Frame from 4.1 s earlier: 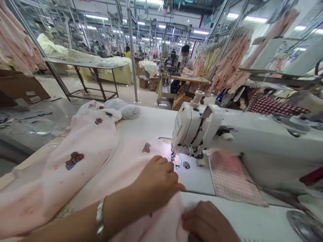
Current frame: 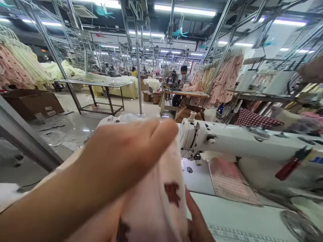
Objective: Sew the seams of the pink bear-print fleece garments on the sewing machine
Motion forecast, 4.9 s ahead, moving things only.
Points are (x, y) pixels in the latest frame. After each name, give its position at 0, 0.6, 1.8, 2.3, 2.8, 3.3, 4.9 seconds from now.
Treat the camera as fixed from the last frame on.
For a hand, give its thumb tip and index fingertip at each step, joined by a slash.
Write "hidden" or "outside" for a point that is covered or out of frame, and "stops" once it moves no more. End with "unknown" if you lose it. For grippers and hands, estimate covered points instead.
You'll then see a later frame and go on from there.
pink bear-print fleece garment: (149, 198) (138, 201) (140, 191) (140, 173) (146, 169) (147, 168) (127, 162)
right hand: (172, 222)/(185, 178) (175, 212)/(170, 201) (179, 214)/(173, 212) (187, 195)/(178, 195) (186, 195)/(177, 194) (186, 194)/(178, 194) (148, 156)/(143, 148)

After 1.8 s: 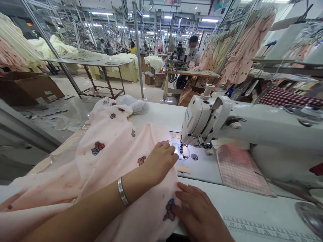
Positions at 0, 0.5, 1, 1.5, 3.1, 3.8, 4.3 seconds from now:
pink bear-print fleece garment: (139, 182) (139, 162) (146, 158) (147, 157) (124, 150) (134, 165) (132, 167)
left hand: (170, 162)/(172, 166) (179, 169)/(182, 157) (180, 164)/(183, 157) (179, 160)/(182, 158) (129, 186)/(136, 162) (167, 164)/(169, 165) (171, 177)/(169, 177)
right hand: (182, 210)/(175, 207) (192, 189)/(181, 188) (192, 188)/(181, 187) (191, 187)/(182, 186) (148, 144)/(142, 135) (188, 190)/(193, 198) (196, 164)/(196, 169)

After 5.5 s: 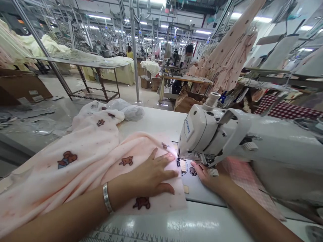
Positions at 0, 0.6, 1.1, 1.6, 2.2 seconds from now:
pink bear-print fleece garment: (126, 171) (136, 174) (146, 199) (151, 206) (157, 201)
left hand: (177, 191)/(180, 175) (163, 166)/(169, 165) (179, 205)/(183, 195) (179, 194)/(182, 174) (179, 183)/(178, 161)
right hand: (202, 171)/(196, 170) (197, 165)/(195, 167) (185, 177)/(190, 183) (193, 199)/(186, 179) (188, 191)/(185, 169)

